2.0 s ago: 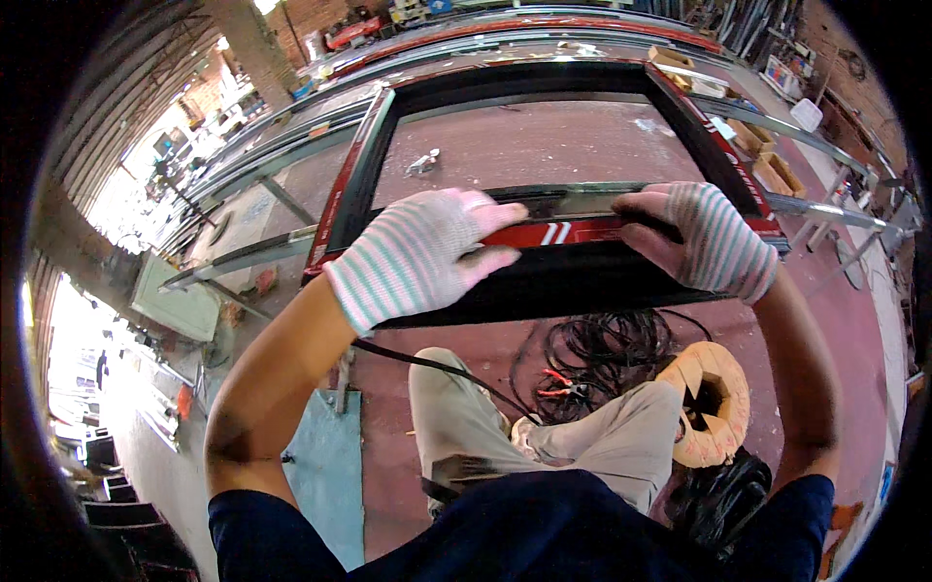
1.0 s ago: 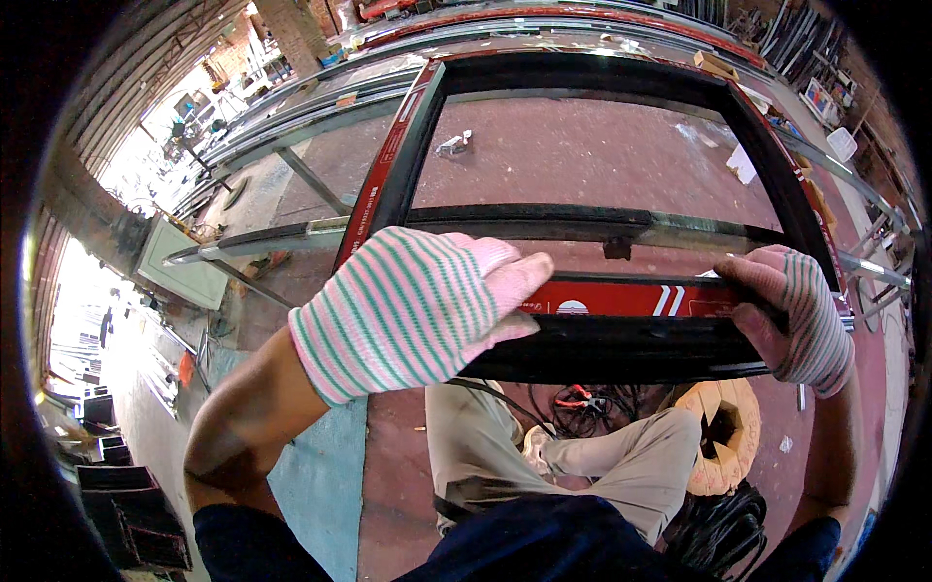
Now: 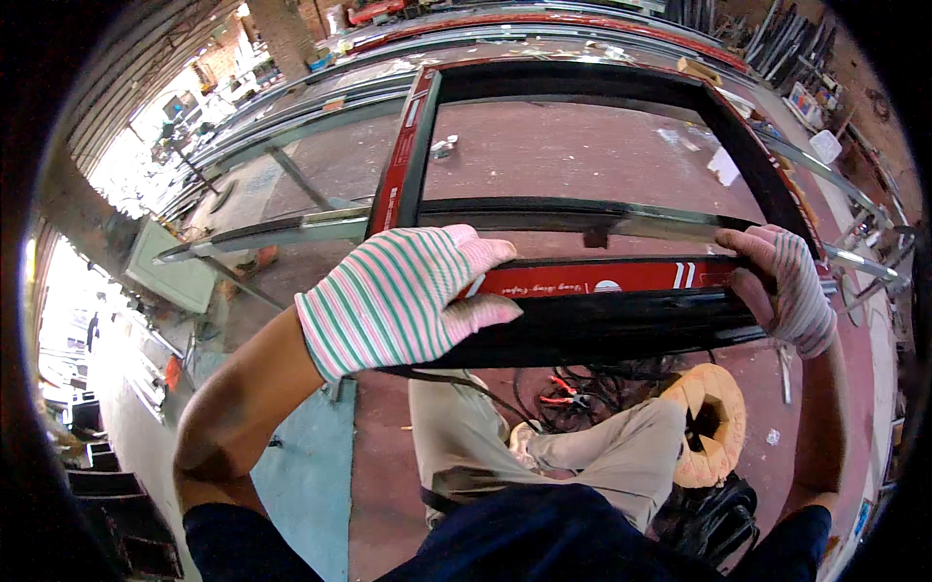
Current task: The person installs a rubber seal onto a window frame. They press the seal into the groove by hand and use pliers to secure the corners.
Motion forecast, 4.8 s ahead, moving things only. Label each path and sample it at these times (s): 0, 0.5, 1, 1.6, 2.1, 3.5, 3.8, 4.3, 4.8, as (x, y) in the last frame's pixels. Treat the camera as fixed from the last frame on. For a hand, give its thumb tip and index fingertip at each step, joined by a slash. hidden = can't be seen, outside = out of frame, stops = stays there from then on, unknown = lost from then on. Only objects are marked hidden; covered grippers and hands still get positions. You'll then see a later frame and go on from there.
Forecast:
black window frame with red tape: (607, 279) (638, 261) (641, 255) (647, 244) (629, 234) (628, 251) (621, 257) (650, 251) (668, 263)
black rubber seal strip: (434, 377) (452, 397) (459, 398) (460, 402) (437, 406) (480, 416) (479, 412) (575, 436) (502, 416)
left hand: (491, 320)/(492, 254) (585, 311)/(582, 256) (601, 304)/(581, 258) (633, 303)/(593, 254) (594, 299)/(560, 249) (548, 312)/(549, 262) (496, 317)/(514, 262) (535, 332)/(569, 276) (418, 336)/(429, 309)
right hand: (731, 274)/(724, 235) (754, 251)/(745, 234) (753, 251)/(744, 232) (754, 246)/(745, 234) (753, 241)/(744, 229) (777, 304)/(790, 279) (677, 435)/(687, 418) (629, 436)/(638, 423) (642, 427)/(646, 412)

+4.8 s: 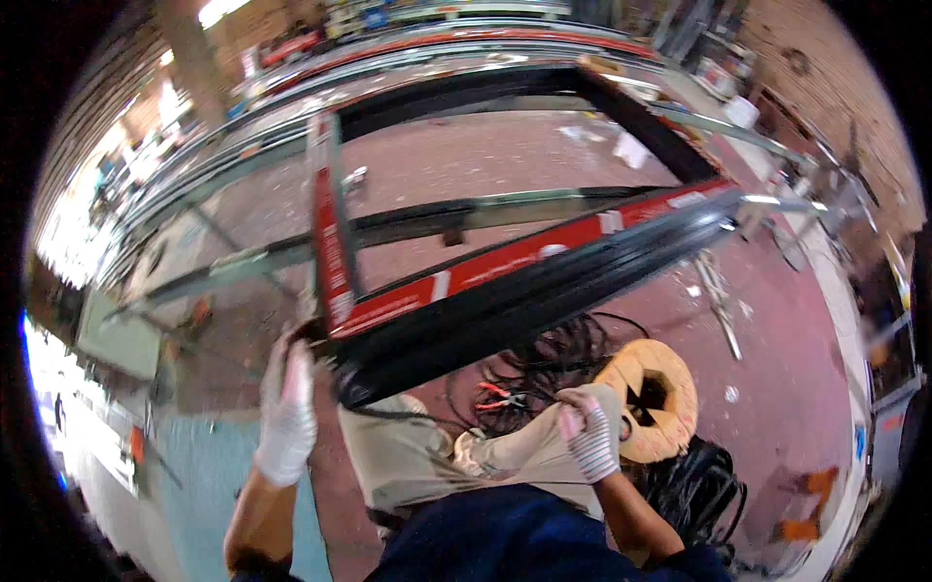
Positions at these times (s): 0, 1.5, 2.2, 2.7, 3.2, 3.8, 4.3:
black window frame with red tape: (553, 247) (614, 255) (614, 254) (609, 253) (602, 245) (550, 218) (581, 263)
large dark-handled scissors: (623, 426) (623, 426) (623, 426) (623, 426) (623, 426) (623, 426) (644, 424)
black rubber seal strip: (390, 413) (434, 387) (440, 384) (436, 384) (438, 383) (447, 418) (412, 390)
left hand: (300, 348)/(312, 324) (425, 398)/(424, 382) (432, 387)/(431, 387) (425, 384)/(430, 383) (423, 381)/(409, 389) (340, 372)/(330, 369) (411, 390)/(395, 393)
right hand: (562, 411)/(563, 396) (575, 389)/(559, 373) (572, 400)/(556, 391) (572, 402)/(557, 392) (596, 377)/(588, 371) (630, 430)/(634, 433) (609, 425)/(619, 424)

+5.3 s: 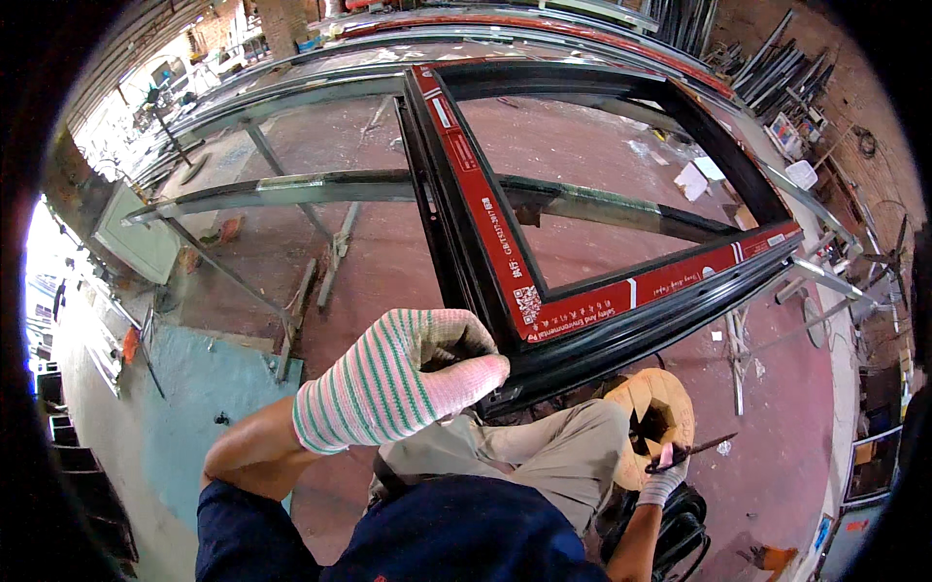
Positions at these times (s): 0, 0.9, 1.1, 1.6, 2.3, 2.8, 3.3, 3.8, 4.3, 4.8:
black window frame with red tape: (674, 281) (676, 273) (671, 270) (679, 276) (673, 286) (642, 287) (651, 300) (645, 301) (643, 288) (662, 269)
large dark-handled scissors: (681, 454) (632, 432) (622, 430) (656, 448) (726, 308) (693, 270) (678, 254) (665, 262) (664, 247) (682, 341)
black rubber seal strip: (508, 364) (484, 370) (490, 418) (492, 363) (514, 363) (511, 363) (526, 366) (512, 363) (501, 364) (501, 363)
left hand: (494, 368)/(486, 379) (474, 362)/(462, 372) (469, 352)/(449, 365) (479, 360)/(468, 365) (498, 378)/(491, 369) (500, 381)/(494, 379) (512, 382)/(503, 379) (498, 373)/(495, 370) (493, 368)/(487, 374) (511, 370)/(508, 378)
right hand: (664, 439)/(670, 439) (610, 433)/(604, 426) (596, 438)/(590, 432) (636, 461)/(623, 442) (722, 355)/(753, 283) (731, 292)/(738, 221) (765, 342)/(773, 317) (688, 453)/(695, 453) (688, 426)/(694, 397) (698, 412)/(736, 368)

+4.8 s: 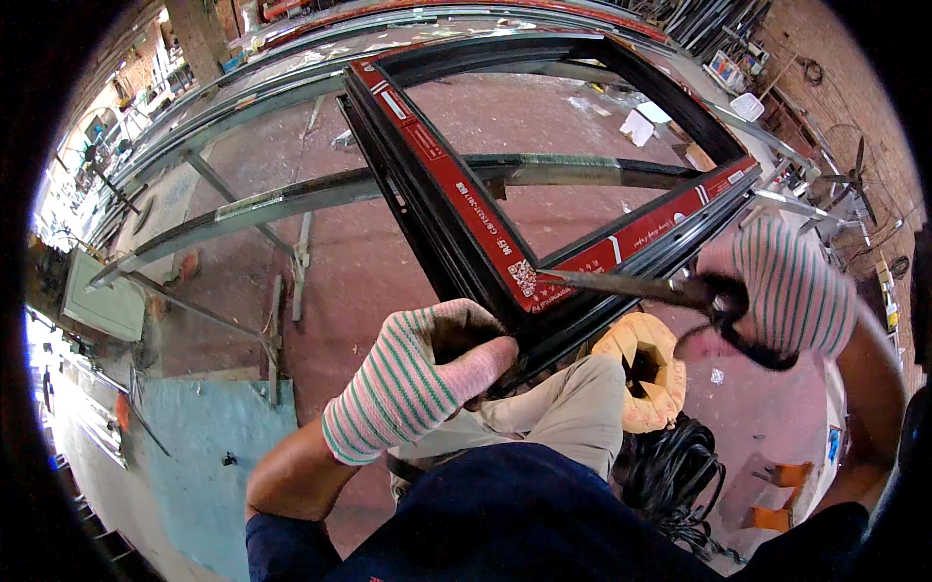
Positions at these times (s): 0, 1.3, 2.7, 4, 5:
black window frame with red tape: (655, 228) (666, 234) (663, 234) (599, 188) (644, 221)
large dark-handled scissors: (679, 291) (644, 426) (652, 394) (621, 388) (622, 394)
black rubber seal strip: (517, 339) (509, 355) (513, 346) (516, 360) hidden
left hand: (529, 344)/(525, 352) (496, 354)/(507, 359) (503, 349)/(497, 351) (370, 354)/(389, 298) (471, 375)/(422, 332)
right hand: (704, 354)/(732, 310) (658, 464)/(614, 459) (640, 407)/(623, 420) (610, 386)/(606, 388) (551, 362)/(552, 363)

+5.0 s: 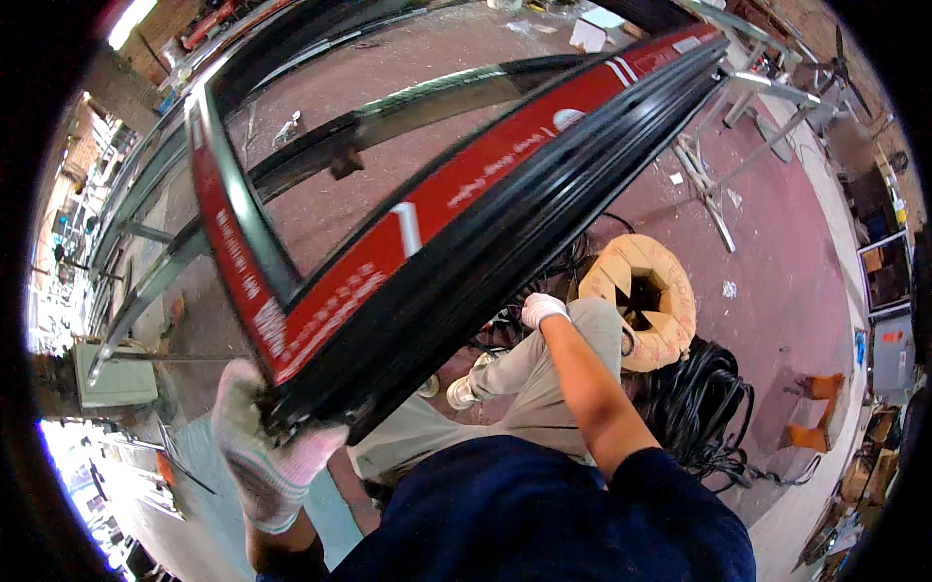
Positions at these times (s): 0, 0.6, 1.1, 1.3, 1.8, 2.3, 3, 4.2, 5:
black window frame with red tape: (532, 138) (438, 91) outside outside outside (452, 50) (493, 128) (416, 179) (221, 315)
red-handled pliers: (483, 317) (483, 317) (483, 317) (483, 317) (480, 308) (510, 285) (664, 337) (720, 357) (180, 224)
black rubber seal strip: hidden (403, 361) (419, 341) (425, 347) (412, 353) (362, 375) (405, 403) (293, 362) (246, 420)
left hand: (326, 422)/(270, 383) (264, 354)/(231, 343) (234, 336)/(214, 329) (227, 333)/(210, 327) (214, 345)/(202, 332) (219, 370)/(205, 332) (304, 375)/(280, 369) (258, 346)/(291, 327) (229, 427)/(248, 415)
right hand: (525, 313)/(529, 313) (466, 326)/(474, 323) (461, 323)/(463, 331) (472, 331)/(473, 338) (472, 316)/(473, 328) (498, 290)/(496, 297) (641, 350)/(630, 338) (747, 386)/(725, 326) (194, 204)/(145, 187)

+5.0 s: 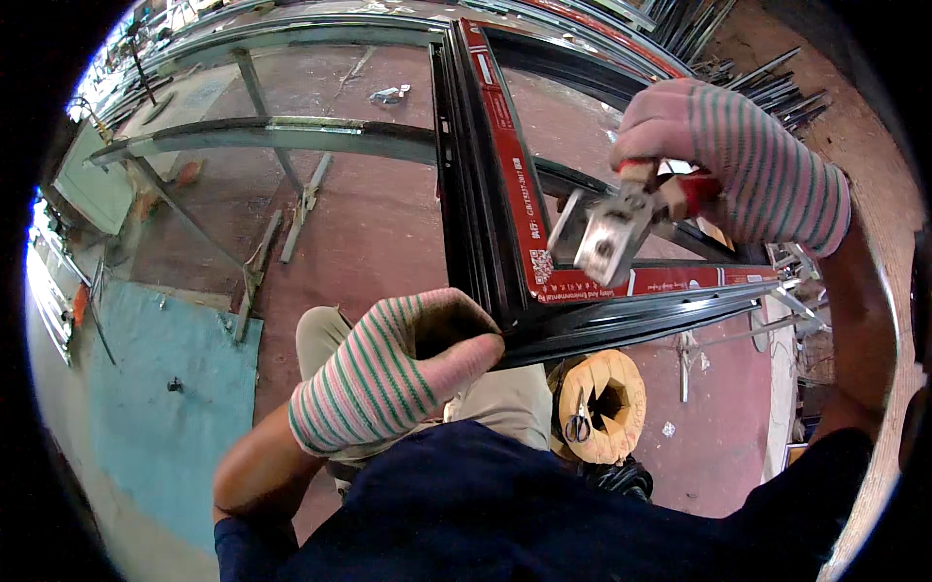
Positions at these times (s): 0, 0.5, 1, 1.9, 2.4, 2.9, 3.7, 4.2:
black window frame with red tape: (663, 281) (640, 261) (644, 262) (644, 258) (646, 260) (647, 261) stops
red-handled pliers: (633, 208) (564, 208) (550, 216) (538, 227) stops
black rubber seal strip: (504, 342) (490, 337) (490, 335) (491, 321) (490, 326) (493, 323) (491, 322) (499, 328)
left hand: (486, 341)/(482, 339) (490, 346)/(482, 340) (493, 340)/(481, 337) (489, 321)/(476, 323) (490, 324)/(475, 327) (491, 325)/(478, 323) (486, 326)/(471, 323) (497, 335)/(479, 323)
right hand: (640, 207)/(606, 148) (605, 164)/(557, 162) (576, 180)/(526, 170) (553, 172)/(515, 173) (543, 169)/(514, 175) (539, 170)/(511, 176) (564, 170)/(526, 175) (563, 182)/(522, 182)

